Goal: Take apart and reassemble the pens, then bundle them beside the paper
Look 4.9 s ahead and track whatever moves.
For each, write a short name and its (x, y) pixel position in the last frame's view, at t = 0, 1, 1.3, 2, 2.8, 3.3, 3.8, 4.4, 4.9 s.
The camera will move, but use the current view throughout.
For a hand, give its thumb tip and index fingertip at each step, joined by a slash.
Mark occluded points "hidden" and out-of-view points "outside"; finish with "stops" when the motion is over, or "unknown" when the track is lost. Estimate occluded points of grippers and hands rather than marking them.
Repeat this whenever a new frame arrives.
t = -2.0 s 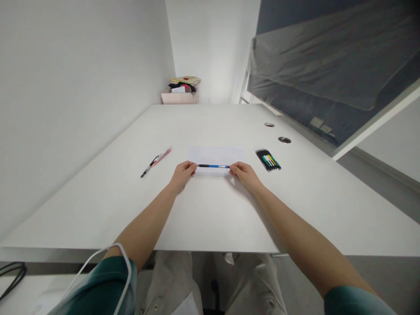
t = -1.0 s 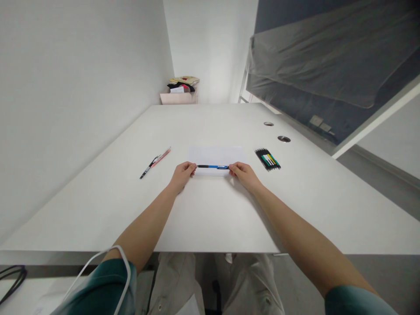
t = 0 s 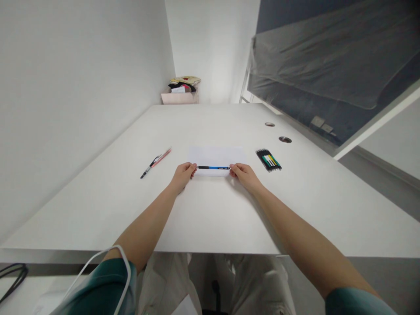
blue pen with black grip: (214, 167) (214, 168) (214, 170) (218, 176) stops
left hand: (198, 163)/(196, 171) (199, 168)/(197, 167) (202, 170)/(202, 169) (205, 168)/(201, 178) (208, 172)/(209, 175) (209, 173)/(206, 182) (209, 174)/(209, 178) (208, 177)/(208, 177) (209, 178)/(209, 178)
right hand: (229, 164)/(230, 174) (228, 168)/(230, 167) (226, 173)/(225, 168) (217, 176)/(227, 185) (221, 177)/(216, 177) (222, 180)/(219, 178) (220, 178)/(216, 178) stops

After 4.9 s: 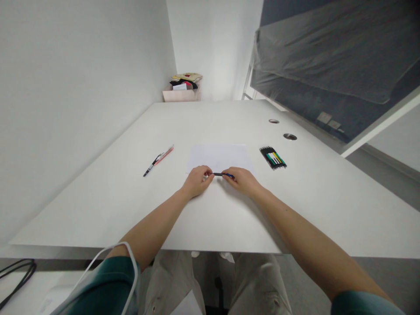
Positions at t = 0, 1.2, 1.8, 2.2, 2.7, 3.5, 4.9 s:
blue pen with black grip: (224, 174) (224, 175) (231, 173) (242, 166) (229, 172) stops
thin ink refill: hidden hidden (214, 171) (212, 167) (214, 172) (224, 178) (226, 178)
left hand: (212, 176)/(212, 176) (210, 177)/(213, 174) (207, 173)/(209, 173) (203, 170)/(204, 171) (208, 174)/(211, 175) (214, 179)/(215, 178) (205, 174)/(209, 172)
right hand: (223, 176)/(220, 178) (224, 176)/(220, 177) (230, 175)/(226, 176) (245, 168)/(238, 166) (226, 175)/(223, 172) (219, 178)/(217, 178) (233, 169)/(231, 172)

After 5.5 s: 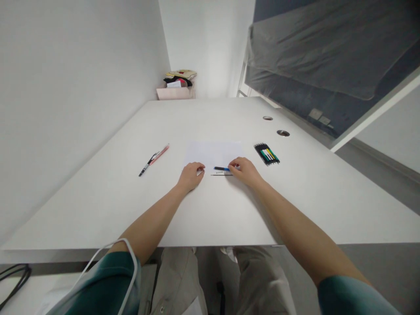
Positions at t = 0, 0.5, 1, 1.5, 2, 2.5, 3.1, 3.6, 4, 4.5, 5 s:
thin ink refill: (222, 175) (222, 175) (222, 175) (222, 175) (220, 175) (219, 175) (221, 175) (221, 175) (220, 175) (222, 171) (225, 166)
left hand: (202, 172)/(205, 169) (201, 175)/(203, 172) (204, 177)/(204, 170) (211, 179)/(206, 168) (209, 176)/(209, 170) (208, 175)/(209, 171) (205, 174)/(208, 171) (204, 174)/(207, 173) (206, 174)/(210, 170) (215, 177)/(217, 174) (214, 173)/(216, 174)
right hand: (229, 166)/(228, 169) (232, 165)/(230, 169) (227, 170)/(226, 172) (225, 172)/(224, 173) (224, 173)/(221, 173) (224, 173)/(221, 172) (224, 173)/(221, 173) (224, 176)/(222, 177) (225, 176)/(223, 177) (237, 172)/(236, 174) (233, 169)/(230, 169)

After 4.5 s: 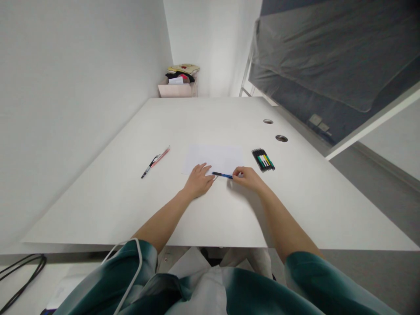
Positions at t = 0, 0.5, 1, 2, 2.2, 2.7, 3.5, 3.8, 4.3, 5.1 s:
left hand: (213, 181)/(215, 178) (212, 178)/(213, 178) (211, 176)/(213, 177) (214, 178)/(215, 176) (208, 178)/(209, 170) (203, 177)/(204, 177) (208, 176)/(209, 175) (210, 178)/(211, 176) (212, 178)/(215, 176) (207, 172)/(208, 172)
right hand: (233, 178)/(233, 179) (230, 175)/(227, 174) (229, 177)/(225, 177) (224, 180)/(218, 179) (223, 180)/(217, 179) (223, 180)/(217, 179) (223, 180)/(218, 179) (223, 179)/(218, 179) (220, 178)/(216, 178) (222, 174)/(220, 168)

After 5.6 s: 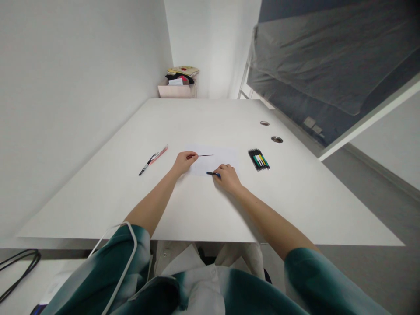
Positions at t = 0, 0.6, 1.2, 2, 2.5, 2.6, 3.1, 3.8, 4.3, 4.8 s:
blue pen with black grip: (215, 174) (224, 165) (224, 166) (215, 167) stops
thin ink refill: (204, 155) (205, 162) (206, 164) hidden hidden hidden hidden hidden hidden hidden
left hand: (198, 157)/(198, 158) (197, 164)/(198, 164) (198, 165)/(200, 165) (206, 168)/(207, 167) (205, 167)/(209, 166) (205, 168)/(208, 166) (204, 168)/(205, 167) stops
right hand: (215, 175)/(213, 175) (224, 167)/(220, 165) (224, 169)/(220, 167) (215, 169)/(209, 166) (218, 170)/(213, 167) (217, 170)/(213, 166) (218, 169)/(214, 167) stops

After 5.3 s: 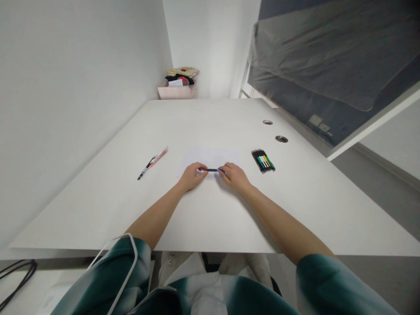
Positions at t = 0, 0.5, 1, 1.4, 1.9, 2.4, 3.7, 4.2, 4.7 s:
blue pen with black grip: (217, 171) (217, 172) (216, 172) (216, 172) (217, 170) (218, 167) (241, 162) (237, 159) (235, 159)
right hand: (219, 172)/(217, 171) (220, 173)/(218, 173) (220, 173)/(218, 171) (220, 174)/(216, 173) (225, 170)/(224, 169) (234, 157)/(222, 165) (229, 161)/(231, 166) (227, 161)/(228, 165) (224, 162)/(226, 166)

